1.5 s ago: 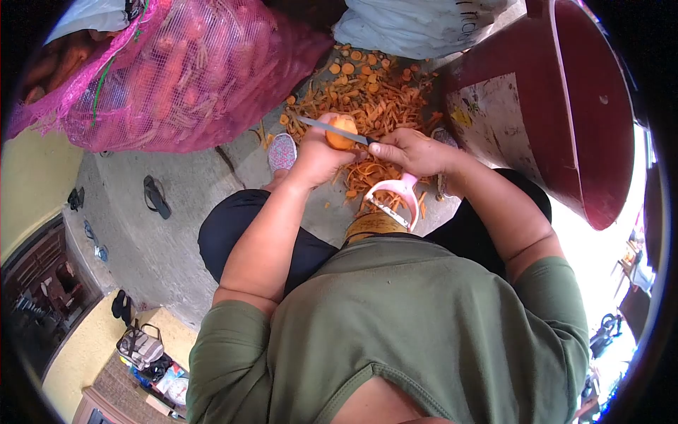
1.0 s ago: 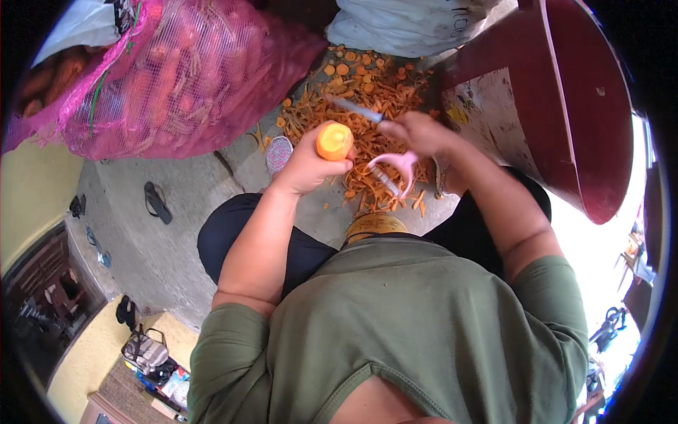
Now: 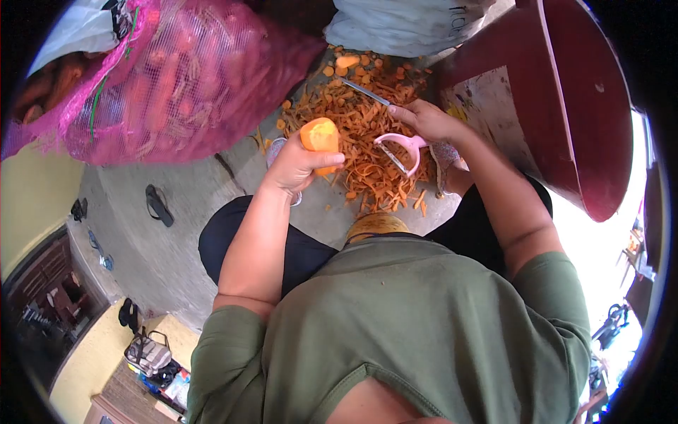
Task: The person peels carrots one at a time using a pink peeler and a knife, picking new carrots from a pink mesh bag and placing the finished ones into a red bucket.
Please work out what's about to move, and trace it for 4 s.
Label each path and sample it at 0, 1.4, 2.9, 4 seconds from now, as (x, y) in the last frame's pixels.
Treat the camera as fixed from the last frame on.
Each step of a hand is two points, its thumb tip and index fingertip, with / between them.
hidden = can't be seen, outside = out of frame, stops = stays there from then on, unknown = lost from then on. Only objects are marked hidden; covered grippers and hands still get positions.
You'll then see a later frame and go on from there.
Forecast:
knife with black handle: (377, 99) (349, 122) (372, 124) (370, 109)
pink peeler: (406, 145) (386, 176) (377, 154) (374, 139)
left hand: (339, 159)/(337, 131) (343, 154)/(339, 124) (127, 25)/(124, 9) (161, 134)/(184, 109)
right hand: (387, 113)/(403, 128) (365, 138)/(382, 143) (381, 148)/(402, 142) (378, 131)/(402, 132)

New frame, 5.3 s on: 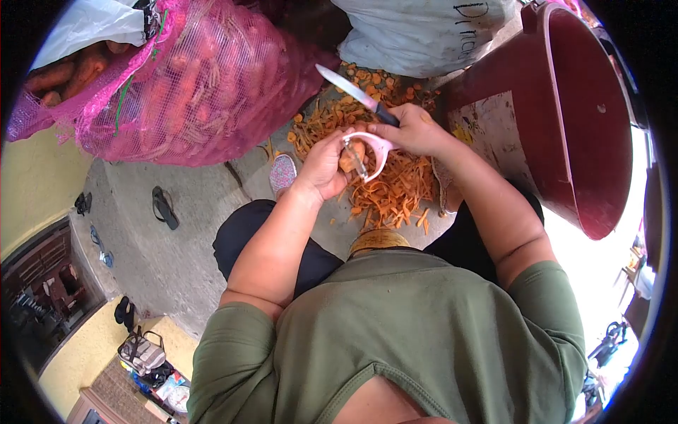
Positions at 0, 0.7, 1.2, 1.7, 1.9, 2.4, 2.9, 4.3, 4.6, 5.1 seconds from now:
knife with black handle: (366, 100) (389, 83) (372, 95) (359, 114) (373, 88) (368, 97) (372, 95) (361, 117) (353, 126) (384, 84)
pink peeler: (374, 146) (393, 125) (379, 142) (373, 158) (380, 136) (374, 138) (379, 135) (377, 158) (370, 169) (392, 125)
short carrot: (352, 156) (359, 163) (354, 167) (353, 172) (352, 168) (349, 169) (358, 170) (356, 175) (356, 178) (355, 170)
left hand: (345, 127)/(359, 131) (355, 146)/(367, 146) (357, 143)/(368, 141) (354, 143)/(365, 145) (351, 144)/(364, 147) (356, 143)/(361, 142) (362, 143)/(366, 140) (361, 149)/(369, 144) (361, 149)/(373, 145) (352, 149)/(364, 147)
right hand: (372, 131)/(390, 138) (402, 114)/(411, 106) (388, 129)/(394, 119) (381, 136)/(387, 125) (388, 121)/(394, 113) (377, 119)/(395, 120) (379, 116)/(392, 115) (384, 130)/(393, 124) (377, 140)/(386, 134) (402, 105)/(409, 99)

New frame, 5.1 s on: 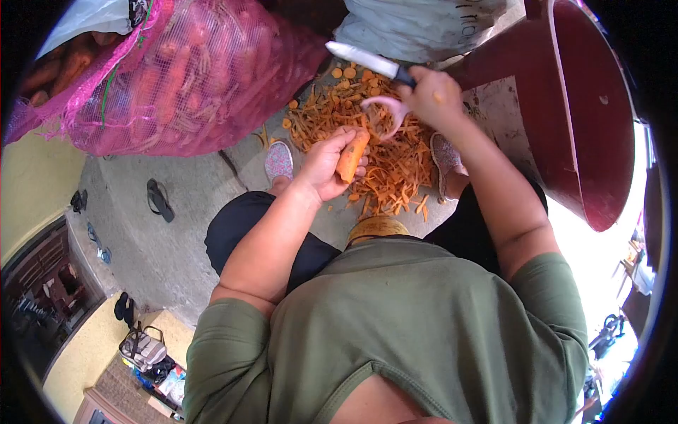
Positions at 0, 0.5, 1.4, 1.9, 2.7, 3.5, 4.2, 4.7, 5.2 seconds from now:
knife with black handle: (382, 66) (382, 60) (380, 63) (380, 67) (377, 70) (380, 66) (363, 81) (369, 72) (379, 68)
pink peeler: (391, 108) (389, 106) (387, 109) (389, 111) (389, 112) (389, 111) (383, 127) (382, 121) (392, 112)
left hand: (350, 133)/(362, 131) (345, 134)/(358, 132) (348, 134)/(359, 134) (352, 135)/(363, 136) (347, 134)/(368, 139) (351, 134)/(368, 141) (349, 130)/(366, 138) (350, 133)/(364, 143) (358, 158)/(352, 142)
right hand: (402, 88)/(409, 81) (401, 84)/(409, 82) (399, 88)/(407, 87) (403, 91)/(406, 86) (401, 94)/(406, 88) (400, 88)/(404, 86) (389, 101)/(396, 97) (389, 97)/(394, 94) (400, 94)/(405, 92)

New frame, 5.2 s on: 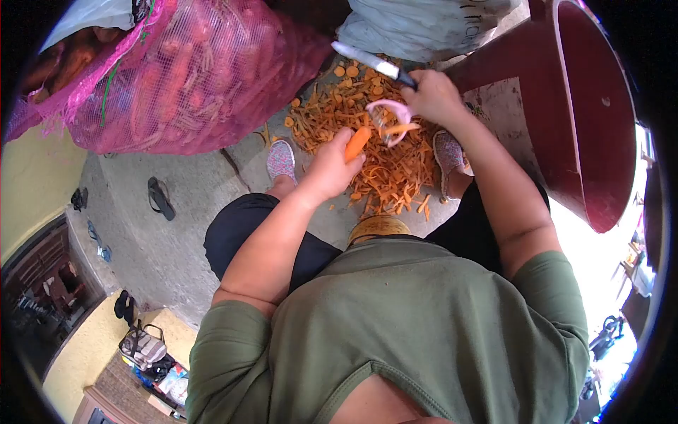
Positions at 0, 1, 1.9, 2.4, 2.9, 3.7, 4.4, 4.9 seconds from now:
knife with black handle: (383, 67) (357, 130) (380, 112) (381, 104) (381, 92) (373, 86) (422, 58) (376, 110)
pink peeler: (396, 111) (386, 164) (398, 140) (423, 164) (403, 139) (388, 140) (424, 112) (411, 145)
short carrot: (356, 145) (340, 127) (337, 113) hidden hidden hidden hidden hidden
long unpeeled carrot: hidden hidden hidden hidden hidden hidden (337, 137) (330, 116)
left hand: (362, 157)/(356, 142) (346, 136)/(334, 123) (324, 101)/(333, 106) unknown
right hand: (404, 93)/(409, 92) (371, 140)/(393, 164) (390, 121)/(410, 146) (417, 135)/(434, 164) (399, 110)/(415, 148) (392, 98)/(407, 137) (440, 73)/(441, 104) (392, 113)/(406, 140)

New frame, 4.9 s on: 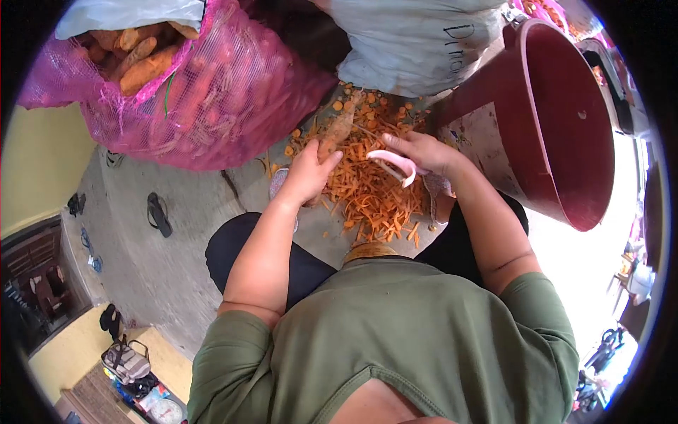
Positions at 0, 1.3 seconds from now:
knife with black handle: (371, 134) (391, 127)
long unpeeled carrot: (332, 139) (330, 159)
left hand: (338, 154)/(328, 144) (322, 133)/(338, 143)
right hand: (384, 135)/(396, 160) (400, 136)/(415, 154)

